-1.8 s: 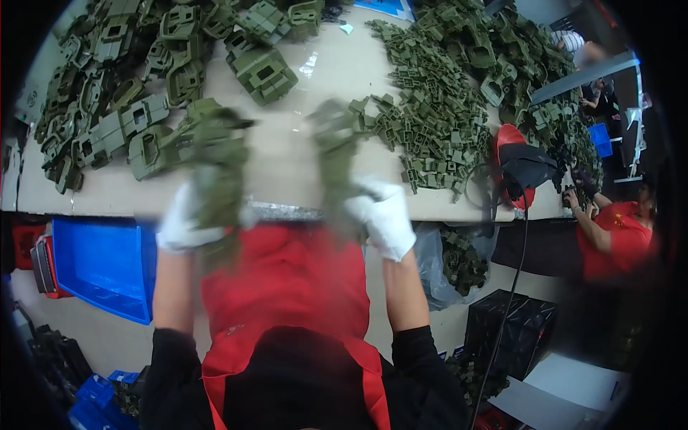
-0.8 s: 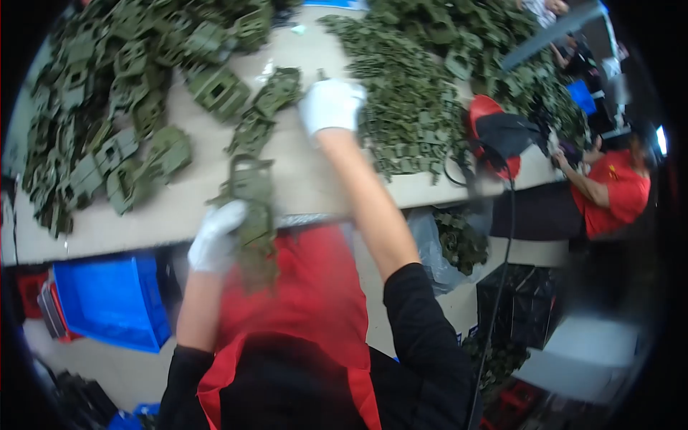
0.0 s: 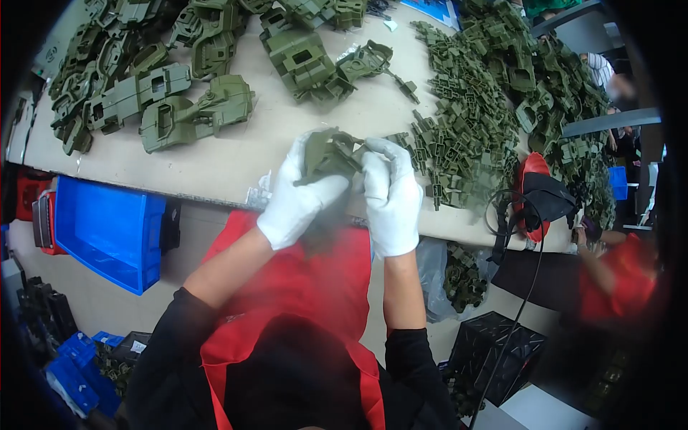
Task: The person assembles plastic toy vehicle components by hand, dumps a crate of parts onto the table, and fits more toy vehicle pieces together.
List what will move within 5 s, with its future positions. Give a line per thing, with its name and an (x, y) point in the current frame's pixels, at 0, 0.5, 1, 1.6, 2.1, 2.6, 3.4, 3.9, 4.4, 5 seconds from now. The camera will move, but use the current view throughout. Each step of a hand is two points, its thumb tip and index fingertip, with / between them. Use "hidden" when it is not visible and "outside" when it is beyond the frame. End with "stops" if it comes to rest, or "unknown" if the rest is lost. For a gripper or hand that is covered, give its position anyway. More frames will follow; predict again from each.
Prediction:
green toy vehicle half shell: (326, 177) (326, 179) (334, 178) (342, 140) (334, 135) (330, 136) (253, 177) (256, 187) (241, 189) (288, 188)
green toy vehicle mating half shell: (350, 71) (350, 71) (350, 71) (350, 71) (350, 71) (350, 71) (410, 75) (309, 164) (319, 167) (322, 186)
small green plastic insert: (359, 148) (365, 168) (358, 164) hidden hidden hidden hidden hidden hidden hidden
small green plastic insert: (406, 88) (406, 88) (406, 88) (407, 83) (356, 180) (353, 170) hidden hidden hidden hidden
left hand: (344, 178)/(332, 134) (343, 189)/(330, 152) (350, 190)/(335, 154) (358, 142)/(338, 87) (346, 144)/(323, 95) (340, 157)/(325, 114) (249, 161)/(259, 145) (251, 166)/(262, 150) (235, 173)/(248, 147) (267, 180)/(325, 145)
right hand: (357, 165)/(366, 144) (355, 174)/(367, 172) (357, 166)/(369, 169) (407, 90)/(414, 81) (357, 185)/(368, 182) (347, 186)/(353, 179) (421, 49)/(430, 50) (365, 175)/(367, 153) (343, 175)/(329, 157) (333, 200)/(368, 165)

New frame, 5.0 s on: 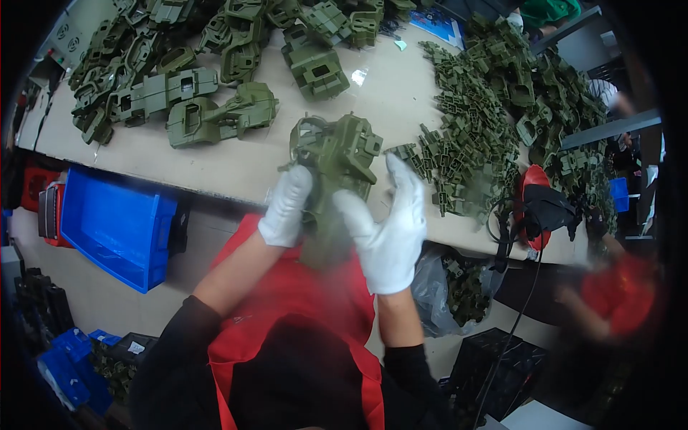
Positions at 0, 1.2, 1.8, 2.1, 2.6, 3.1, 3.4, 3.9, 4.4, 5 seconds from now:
green toy vehicle half shell: (312, 183) (335, 185) (330, 178) (325, 177) (303, 158) (346, 187) (348, 266) (328, 278) (331, 273) (308, 267)
green toy vehicle mating half shell: (342, 183) (350, 186) (340, 182) (335, 181) (328, 150) (356, 173) (375, 270) (351, 275) (351, 267) (320, 269)
left hand: (297, 171)/(344, 148) (355, 187)/(362, 160) (310, 168)/(341, 134) (312, 169)/(342, 132) (330, 160)/(339, 125) (353, 230)/(357, 209) (346, 295)/(364, 221) (339, 307)/(335, 250) (343, 291)/(341, 244) (315, 288)/(311, 248)
right hand: (353, 193)/(384, 162) (371, 176)/(373, 153) (367, 169)/(365, 150) (363, 165)/(362, 148) (380, 208)/(389, 173) (387, 229)/(411, 181) (367, 296)/(366, 249) (347, 292)/(349, 250) (349, 269)/(355, 237) (322, 280)/(331, 256)

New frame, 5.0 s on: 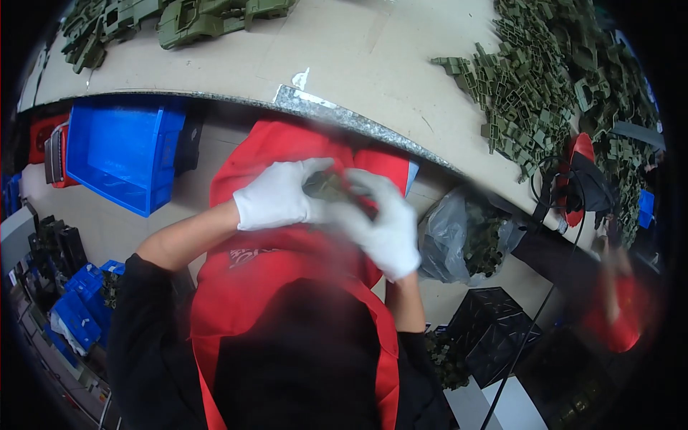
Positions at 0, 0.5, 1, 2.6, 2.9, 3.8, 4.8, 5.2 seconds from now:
green toy vehicle half shell: (321, 188) (318, 203) (332, 191) hidden hidden hidden hidden hidden
green toy vehicle mating half shell: (337, 191) (332, 206) (356, 211) hidden hidden hidden hidden hidden
green toy vehicle half shell: hidden hidden hidden hidden hidden outside (295, 30) (328, 42)
green toy vehicle mating half shell: hidden hidden hidden hidden hidden outside (411, 44) outside
left hand: (327, 216)/(328, 164) (327, 221)/(332, 175) (339, 224)/(369, 157) (357, 18)/outside (350, 30)/(341, 6) (300, 38)/(298, 15) (287, 91)/(313, 36) (284, 61)/(336, 59)
right hand: (338, 206)/(352, 176) (331, 213)/(331, 185) (340, 254)/(359, 183) unknown

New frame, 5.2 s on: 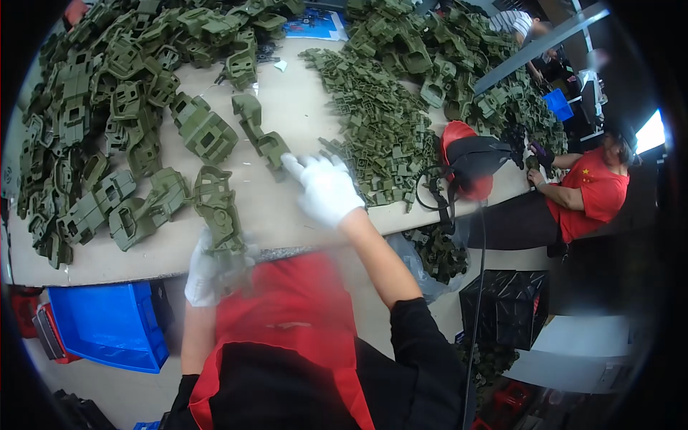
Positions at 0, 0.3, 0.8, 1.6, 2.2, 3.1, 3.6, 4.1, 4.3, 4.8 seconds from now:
green toy vehicle half shell: (220, 224) (248, 224) (252, 226) (249, 218) (238, 210) (246, 208) (258, 201) (259, 197) (258, 196) (252, 194)
green toy vehicle mating half shell: (261, 134) (283, 122) stops
small green plastic insert: hidden (320, 154) (277, 222) (260, 182) (253, 186) (271, 179) (267, 164) hidden hidden hidden
small green plastic insert: hidden hidden hidden hidden hidden hidden hidden (340, 175) (328, 172) (297, 223)
left hand: (205, 255)/(231, 224) (244, 243)/(257, 217) (254, 219)/(251, 193) (256, 209)/(243, 175) (251, 218)/(229, 189) (263, 212)/(237, 179) (274, 189)/(257, 162) (265, 181)/(252, 155) (262, 181)/(246, 152) (263, 190)/(232, 153)
right hand: (301, 193)/(290, 157) (315, 173)/(306, 158) (268, 237)/(262, 208) (268, 170)/(272, 165) (251, 185)/(259, 184) (258, 181)/(267, 180) (268, 165)/(276, 167) (322, 177)/(337, 159) (319, 180)/(334, 162) (293, 233)/(295, 219)

